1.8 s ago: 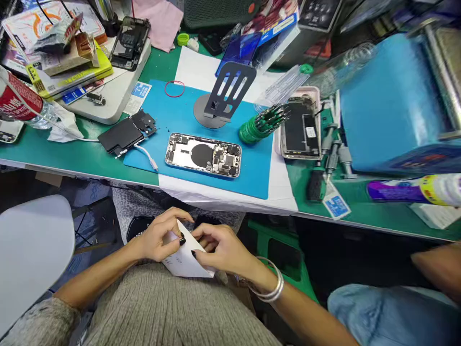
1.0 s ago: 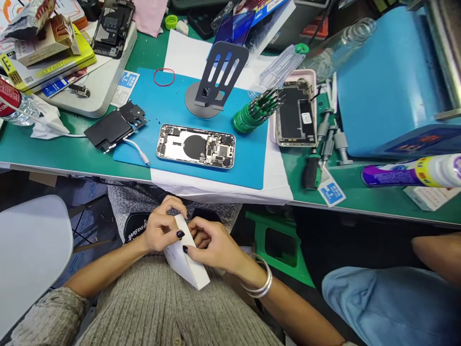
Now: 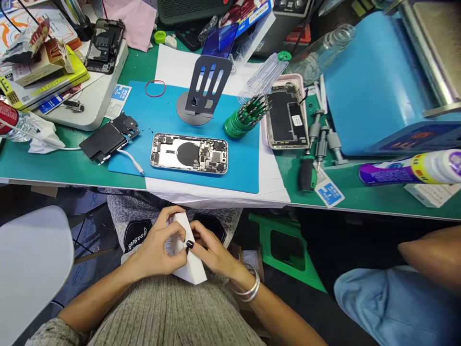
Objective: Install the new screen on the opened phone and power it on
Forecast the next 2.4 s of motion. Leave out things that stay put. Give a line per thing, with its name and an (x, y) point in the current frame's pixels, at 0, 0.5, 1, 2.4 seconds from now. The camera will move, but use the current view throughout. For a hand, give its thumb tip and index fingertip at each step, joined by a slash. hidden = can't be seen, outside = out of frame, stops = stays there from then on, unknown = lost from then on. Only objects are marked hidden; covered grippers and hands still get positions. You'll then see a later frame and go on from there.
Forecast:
white cardboard box: (187, 253) (186, 257) (196, 259) (198, 240)
left hand: (182, 248)/(182, 241) (176, 250)/(179, 239) (203, 306)/(195, 224) (204, 264)/(191, 238)
right hand: (185, 243)/(185, 240) (185, 249)/(184, 242) (197, 251)/(202, 249) (208, 249)/(208, 243)

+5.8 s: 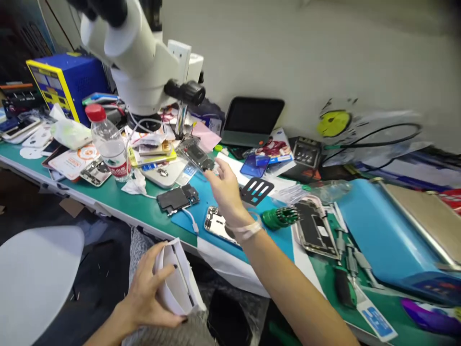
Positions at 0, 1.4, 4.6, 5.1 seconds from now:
white cardboard box: (176, 281) (174, 297) (286, 131) (283, 132)
clear plastic clamshell case: (196, 155) (207, 158) stops
black flat phone component: (196, 154) (206, 156) stops
left hand: (178, 312)/(174, 271) (180, 319)/(204, 291) (277, 174)/(301, 92) (274, 156)/(293, 117)
right hand: (203, 189)/(203, 176) (259, 318)/(257, 333) unknown

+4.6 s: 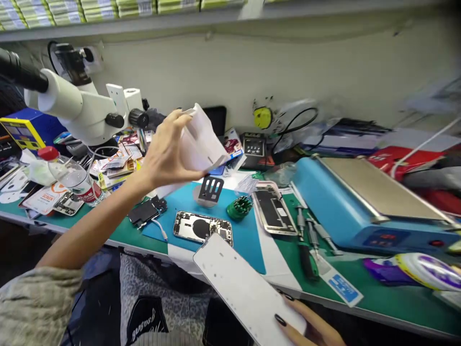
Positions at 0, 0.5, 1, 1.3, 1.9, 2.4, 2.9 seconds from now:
white cardboard box: (200, 142) (224, 136) (211, 158) stops
white phone screen panel: hidden hidden hidden (187, 263) (204, 275) (215, 304) (214, 311)
left hand: (202, 176)/(191, 116) (220, 157)/(227, 123) (157, 235)/(182, 224) (160, 235)/(193, 233) (182, 236)/(214, 246) (198, 254)/(230, 273) (198, 256)/(233, 279)

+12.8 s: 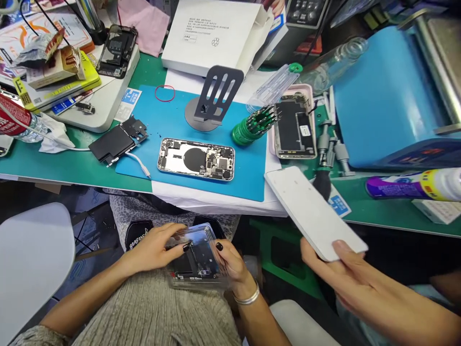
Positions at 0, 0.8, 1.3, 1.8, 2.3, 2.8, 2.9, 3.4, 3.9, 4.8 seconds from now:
clear plastic clamshell case: (196, 258) (204, 267) (203, 267) (201, 265) (193, 258) (207, 264) (211, 265) (190, 248) (184, 251) (197, 258)
black flat phone component: (196, 259) (198, 264) (199, 262) (194, 257) (189, 253) (195, 252) (196, 251) (201, 250) (207, 256) (210, 263)
left hand: (184, 246)/(189, 232) (207, 270)/(200, 253) (207, 266)/(203, 247) (204, 252)/(207, 238) (193, 244)/(199, 236) (213, 273)/(217, 249) (221, 279)/(219, 249) (160, 267)/(160, 246) (141, 222)/(136, 222) (197, 280)/(201, 242)

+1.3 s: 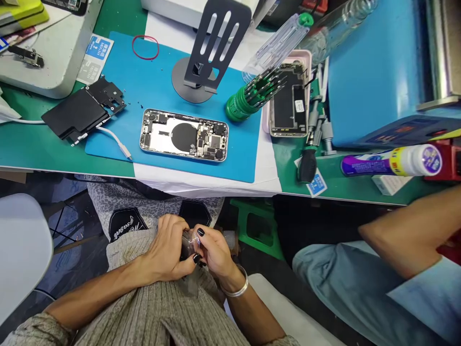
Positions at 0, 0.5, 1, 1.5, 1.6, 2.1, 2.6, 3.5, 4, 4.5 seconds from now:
clear plastic clamshell case: (191, 254) (188, 251) (180, 245) (194, 251) (198, 250) (176, 236) (169, 238) (183, 245) (180, 248) (202, 250)
black flat phone component: (186, 248) (181, 244) (176, 240) (181, 238) (182, 237) (187, 235) (194, 241) (197, 248) (183, 248) (177, 235)
left hand: (194, 252)/(190, 233) (191, 238)/(194, 223) (180, 231)/(186, 222) (201, 257)/(205, 235) (209, 263)/(207, 234) (144, 261)/(143, 239) (122, 212)/(117, 212) (185, 266)/(188, 228) (172, 261)/(181, 224) (165, 248)/(181, 225)
right hand: (196, 228)/(195, 249) (193, 220)/(196, 235) (189, 216)/(194, 230) (200, 231)/(187, 228) (201, 230)/(187, 229) (212, 212)/(201, 223) (221, 211)/(211, 223) (224, 216)/(206, 227) (213, 217)/(196, 227) (207, 212)/(195, 223)

